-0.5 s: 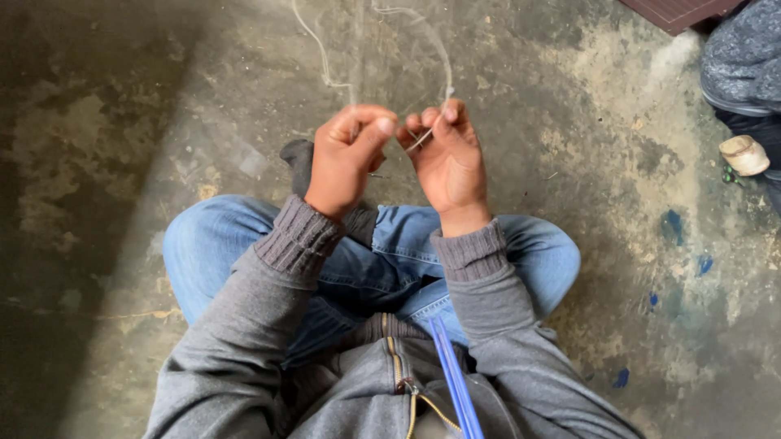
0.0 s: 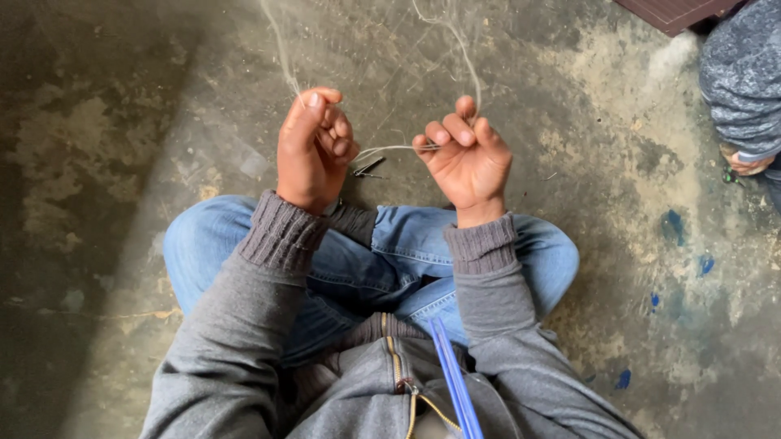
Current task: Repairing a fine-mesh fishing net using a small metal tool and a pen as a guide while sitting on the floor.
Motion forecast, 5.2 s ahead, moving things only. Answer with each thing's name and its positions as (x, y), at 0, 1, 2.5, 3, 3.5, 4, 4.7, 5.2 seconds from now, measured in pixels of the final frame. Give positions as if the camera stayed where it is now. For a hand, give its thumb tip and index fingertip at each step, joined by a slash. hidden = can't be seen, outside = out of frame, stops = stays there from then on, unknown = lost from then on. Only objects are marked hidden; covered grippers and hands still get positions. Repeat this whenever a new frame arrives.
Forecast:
fine-mesh fishing net with white cord: (458, 83) (490, 76) (534, 80) (498, 77) (503, 70) (527, 84) (526, 83) (520, 87)
small metal nail clipper: (369, 167) (369, 167) (409, 160) (403, 137) (395, 161) (374, 175) (376, 171) (388, 191)
left hand: (315, 96)/(332, 93) (318, 98)/(339, 97) (399, 178)/(398, 156) (395, 159)/(417, 145) (391, 184)/(411, 175) (387, 201)/(395, 184) (373, 192)/(341, 126) (390, 205)/(331, 141)
right hand: (483, 125)/(464, 99) (525, 123)/(526, 110) (617, 177)/(573, 118) (550, 171)/(523, 159) (592, 171)/(570, 149) (607, 208)/(573, 172) (607, 190)/(556, 172) (592, 184)/(536, 174)

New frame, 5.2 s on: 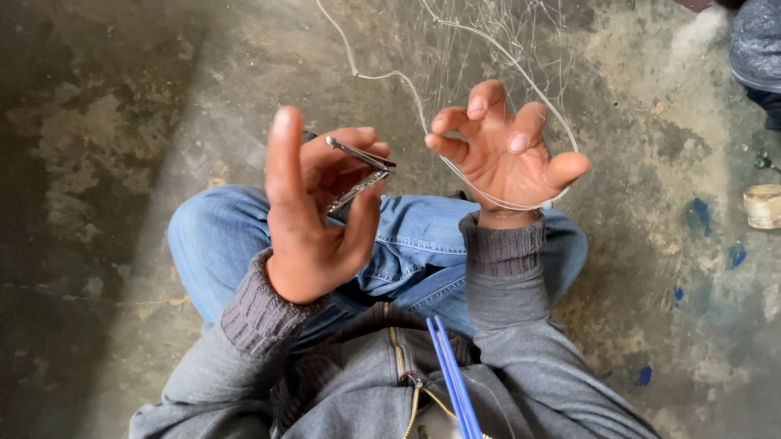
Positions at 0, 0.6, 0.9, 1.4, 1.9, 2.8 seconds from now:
fine-mesh fishing net with white cord: (500, 61) (496, 65) (492, 66) (483, 68) stops
small metal nail clipper: (362, 171) (394, 192) (405, 198) (406, 201) (409, 198) (411, 189)
left hand: (372, 187)/(300, 120) (404, 189)/(382, 161) (412, 200)/(392, 185) (417, 202)/(392, 189) (418, 204)/(399, 192) (410, 208)/(412, 194)
right hand: (579, 161)/(519, 152) (573, 158)/(518, 160) (564, 161)/(510, 163) (554, 167)/(501, 168) (548, 175)/(496, 172) (537, 176)/(493, 172)

